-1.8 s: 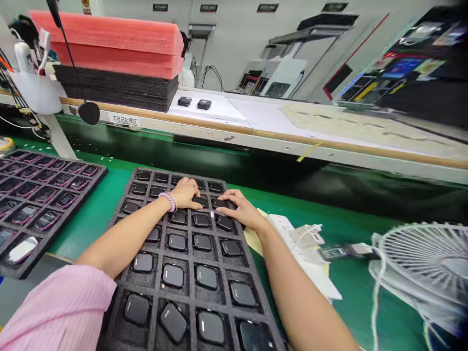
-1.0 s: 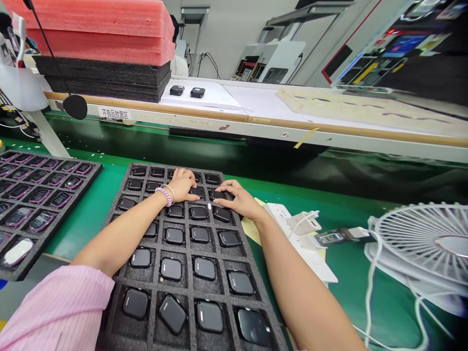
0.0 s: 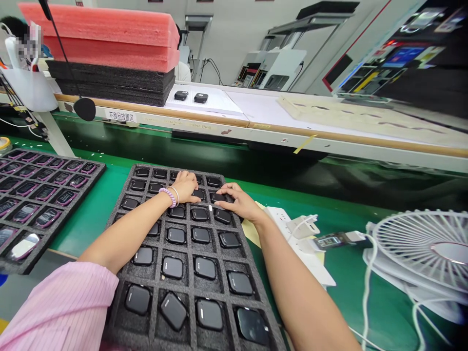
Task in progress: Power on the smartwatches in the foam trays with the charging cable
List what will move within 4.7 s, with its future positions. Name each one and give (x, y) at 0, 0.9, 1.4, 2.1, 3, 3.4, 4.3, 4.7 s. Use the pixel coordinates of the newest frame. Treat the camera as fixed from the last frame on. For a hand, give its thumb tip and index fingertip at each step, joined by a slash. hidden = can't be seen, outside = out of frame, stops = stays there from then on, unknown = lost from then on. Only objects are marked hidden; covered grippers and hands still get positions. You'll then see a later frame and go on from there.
left hand: (199, 202)/(194, 192) (131, 207)/(140, 199) (135, 209)/(139, 198) (136, 210)/(136, 202) (137, 213)/(136, 203) (138, 214)/(135, 205) (144, 209)/(147, 199) (177, 216)/(182, 210)
right hand: (214, 202)/(215, 195) (152, 213)/(146, 201) (155, 213)/(148, 198) (155, 212)/(152, 206) (153, 212)/(154, 208) (153, 212)/(155, 208) (169, 201)/(162, 186) (201, 217)/(198, 205)

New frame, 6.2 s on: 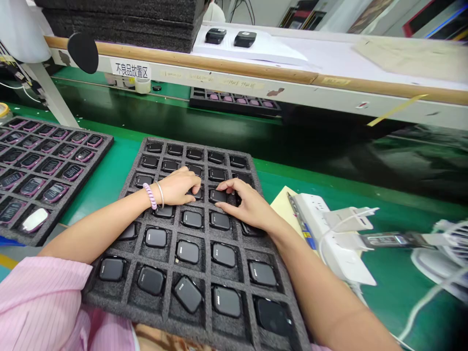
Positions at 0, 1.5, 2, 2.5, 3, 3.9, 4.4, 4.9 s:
dark grey foam tray of black smartwatches: (193, 221) (193, 221) (193, 221) (193, 221) (191, 220) (193, 192) stops
left hand: (192, 198)/(192, 195) (180, 198)/(188, 185) (132, 208)/(141, 197) (138, 213)/(144, 198) (140, 209)/(140, 197) (149, 181)/(146, 171) unknown
right hand: (217, 201)/(218, 191) (221, 200)/(221, 195) (243, 206)/(244, 197) (241, 206)/(242, 197) (241, 205)/(244, 197) (236, 179)/(241, 171) stops

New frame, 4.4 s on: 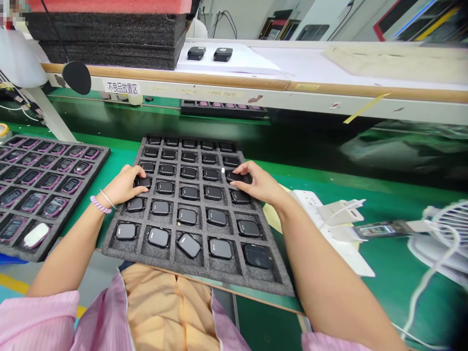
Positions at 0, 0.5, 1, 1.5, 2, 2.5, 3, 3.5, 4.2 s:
right hand: (231, 182)/(235, 175) (231, 183)/(236, 176) (233, 181)/(227, 170) (188, 198)/(181, 185) (187, 199)/(186, 189) (188, 199)/(189, 190) (188, 199)/(190, 191) (188, 198)/(191, 191) (208, 187)/(203, 177)

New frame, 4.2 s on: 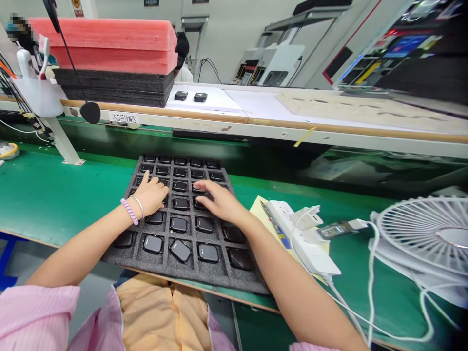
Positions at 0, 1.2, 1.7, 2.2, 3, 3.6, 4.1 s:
left hand: (162, 204)/(164, 195) (201, 211)/(208, 202) (201, 212)/(207, 203) (200, 211)/(205, 204) (201, 212)/(205, 204) (207, 231)/(209, 218) (206, 236)/(212, 220)
right hand: (198, 198)/(193, 189) (225, 212)/(224, 204) (224, 212)/(227, 206) (224, 212)/(228, 207) (224, 212)/(229, 208) (231, 227)/(230, 218) (231, 237)/(228, 225)

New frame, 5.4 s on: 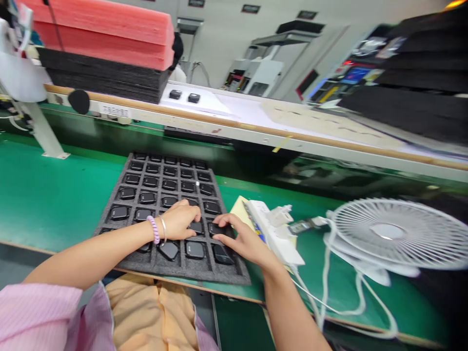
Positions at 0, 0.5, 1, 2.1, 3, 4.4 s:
left hand: (193, 235)/(196, 224) (192, 227)/(194, 220) (193, 231)/(195, 222) (144, 226)/(151, 212) (146, 225)/(147, 214) (147, 226)/(148, 215)
right hand: (214, 234)/(221, 229) (211, 234)/(221, 226) (217, 231)/(226, 229) (171, 229)/(167, 215) (171, 228)/(170, 217) (171, 228)/(171, 220)

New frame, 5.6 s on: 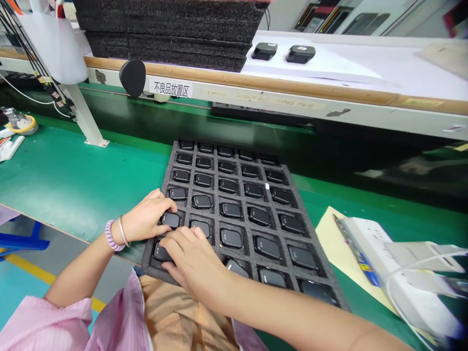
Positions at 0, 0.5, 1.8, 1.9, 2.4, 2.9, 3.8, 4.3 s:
left hand: (166, 225)/(174, 215) (166, 224)/(171, 216) (168, 224)/(171, 216) (168, 224)/(170, 216) (166, 223)/(172, 215) (197, 271)/(208, 259) (197, 272)/(204, 266) (201, 272)/(201, 270)
right hand: (163, 262)/(162, 249) (165, 264)/(164, 254) (166, 263)/(166, 258) (167, 263)/(166, 258) (163, 266)/(161, 251) (242, 280)/(241, 261) (242, 282)/(239, 275) (243, 283)/(242, 281)

